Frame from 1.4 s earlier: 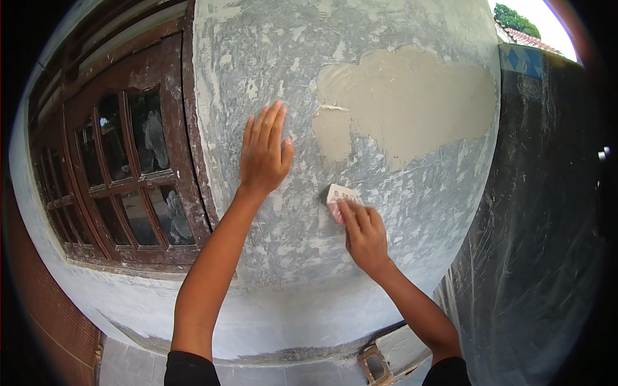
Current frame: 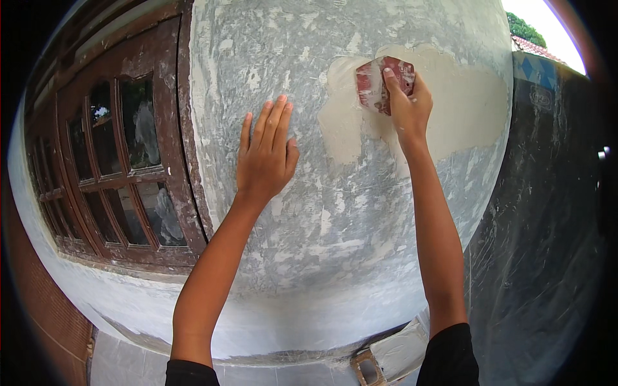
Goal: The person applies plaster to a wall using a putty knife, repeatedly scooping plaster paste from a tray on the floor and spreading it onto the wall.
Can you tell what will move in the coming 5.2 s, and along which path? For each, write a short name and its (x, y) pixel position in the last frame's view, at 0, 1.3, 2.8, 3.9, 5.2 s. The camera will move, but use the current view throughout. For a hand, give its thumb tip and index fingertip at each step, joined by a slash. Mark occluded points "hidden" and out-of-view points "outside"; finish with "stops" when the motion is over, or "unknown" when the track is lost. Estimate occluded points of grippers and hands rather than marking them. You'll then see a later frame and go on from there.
red plastic putty knife: (382, 85) (383, 127) (337, 126) (356, 131) (359, 139)
right hand: (369, 78)/(377, 71) (392, 116)/(396, 112) (339, 122)/(351, 110) (361, 125)/(370, 118) (362, 136)/(372, 123)

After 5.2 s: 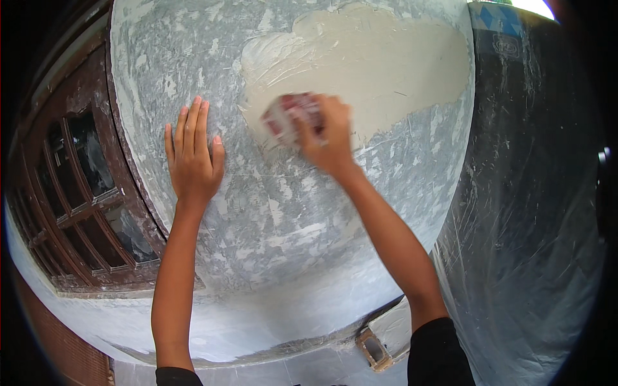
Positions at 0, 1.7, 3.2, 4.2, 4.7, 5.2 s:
red plastic putty knife: (291, 119) (418, 110) (427, 108) (415, 93) (353, 63) (262, 106)
right hand: (293, 115)/(303, 99) (430, 102)/(429, 103) (431, 96)/(430, 95) (417, 78)/(419, 79) (360, 49)/(362, 51) (273, 101)/(279, 87)

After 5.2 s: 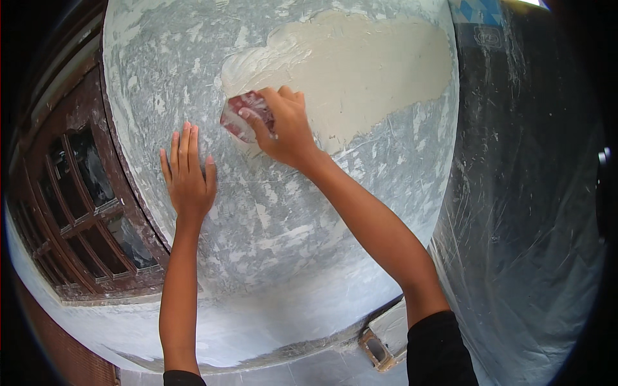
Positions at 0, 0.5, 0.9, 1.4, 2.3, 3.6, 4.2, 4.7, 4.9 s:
red plastic putty knife: (246, 116) (341, 101) (375, 104) (406, 214) (404, 343) (384, 337) (392, 341) (402, 310) (398, 279)
left hand: (205, 159)/(194, 129) (212, 162)/(198, 133) (220, 180)/(206, 153) (270, 230)/(254, 210) (372, 352)/(369, 345) (383, 354)/(378, 344) (380, 355)/(376, 344) (366, 318)/(363, 307) (350, 290)/(346, 275)
right hand: (256, 111)/(262, 97) (350, 88)/(352, 87) (385, 95)/(391, 94) (416, 208)/(413, 204) (404, 338)/(408, 337) (385, 334)/(388, 331) (391, 335)/(391, 334) (409, 306)/(402, 301) (407, 279)/(402, 271)

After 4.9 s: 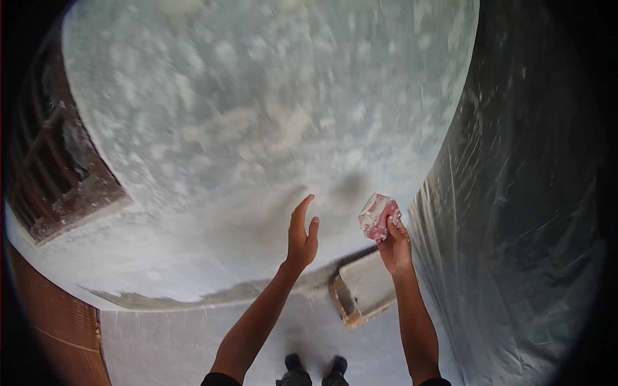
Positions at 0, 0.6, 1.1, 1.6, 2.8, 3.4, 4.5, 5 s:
red plastic putty knife: (379, 216) (280, 9) (231, 8) (237, 22) outside outside (279, 2) (278, 14)
left hand: (314, 219)/(311, 197) (158, 59)/(148, 32) (155, 54)/(143, 25) (154, 54)/(142, 26) unknown
right hand: (390, 219)/(384, 207) (290, 19)/(291, 5) (240, 35)/(222, 4) (243, 47)/(227, 20) outside outside outside outside

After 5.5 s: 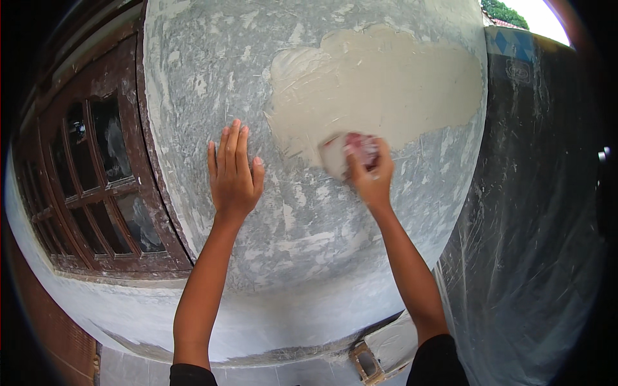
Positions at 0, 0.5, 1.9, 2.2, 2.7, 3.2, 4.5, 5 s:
red plastic putty knife: (348, 154) (380, 116) (336, 151) (336, 138) (362, 131) (389, 132) (340, 158) (363, 121)
right hand: (362, 139)/(371, 134) (373, 107)/(382, 106) (351, 135)/(364, 129) (355, 121)/(369, 116) (371, 121)/(378, 118) (384, 122)/(388, 121) (363, 142)/(368, 136) (372, 118)/(379, 113)

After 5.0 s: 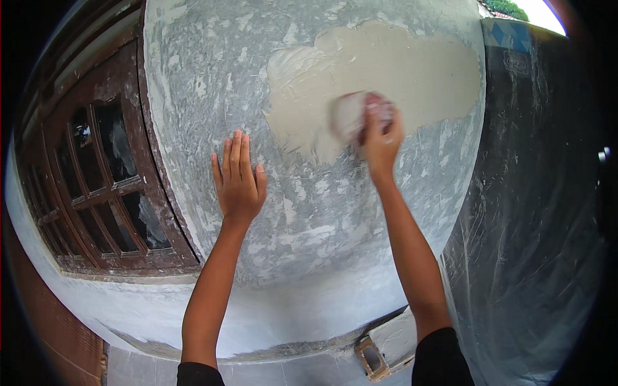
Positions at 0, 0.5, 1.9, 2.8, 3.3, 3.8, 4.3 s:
red plastic putty knife: (361, 117) (380, 127) (397, 127) (403, 129) (371, 146) (417, 301) (398, 353)
right hand: (370, 113)/(377, 108) (378, 120)/(378, 119) (403, 121)/(405, 118) (395, 123)/(400, 118) (392, 138)/(392, 135) (424, 295)/(423, 293) (402, 348)/(404, 348)

